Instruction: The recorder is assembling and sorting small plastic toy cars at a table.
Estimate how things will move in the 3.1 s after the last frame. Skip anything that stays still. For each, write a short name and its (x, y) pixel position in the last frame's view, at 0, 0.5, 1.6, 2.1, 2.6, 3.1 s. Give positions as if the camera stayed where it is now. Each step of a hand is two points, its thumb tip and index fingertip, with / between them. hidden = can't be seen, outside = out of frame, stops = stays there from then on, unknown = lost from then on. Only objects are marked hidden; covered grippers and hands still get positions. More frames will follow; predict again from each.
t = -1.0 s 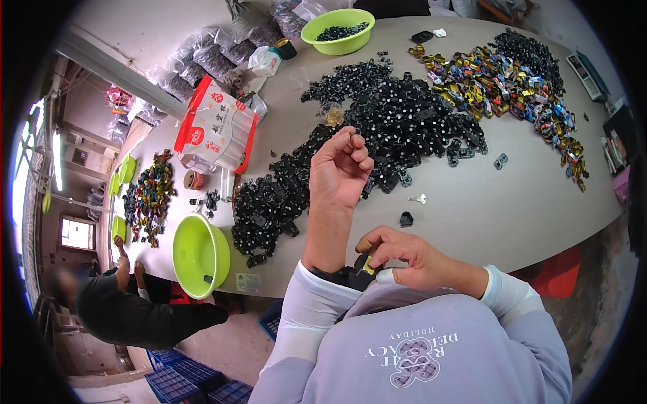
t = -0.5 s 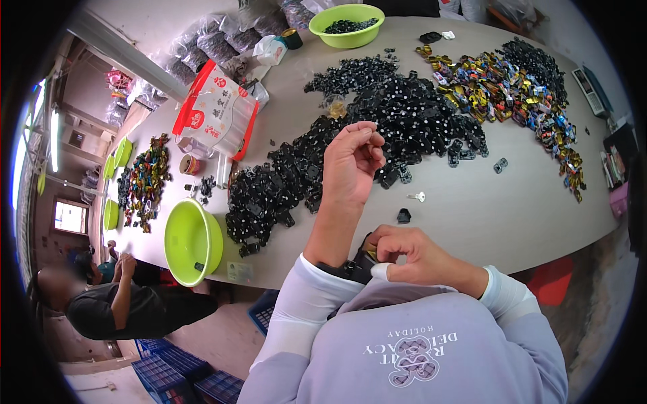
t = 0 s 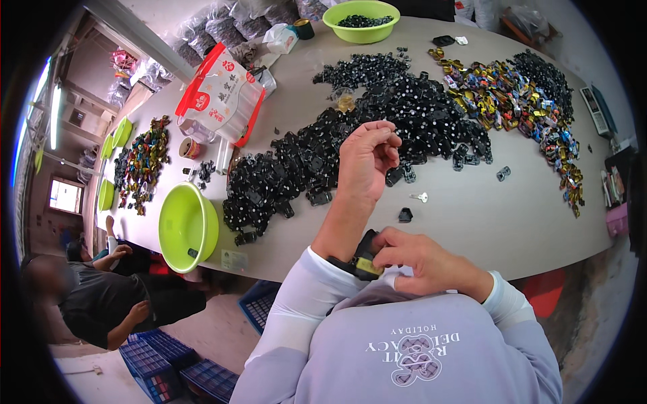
left hand: (385, 131)/(389, 126) (366, 129)/(369, 125) (372, 163)/(377, 158) (356, 167)/(362, 163) (290, 158)/(292, 151) (285, 174)/(287, 172)
right hand: (395, 277)/(384, 268) (383, 268)/(374, 255) (381, 307)/(375, 299) (370, 315)/(355, 305) (347, 303)/(342, 297) (338, 264)/(334, 281)

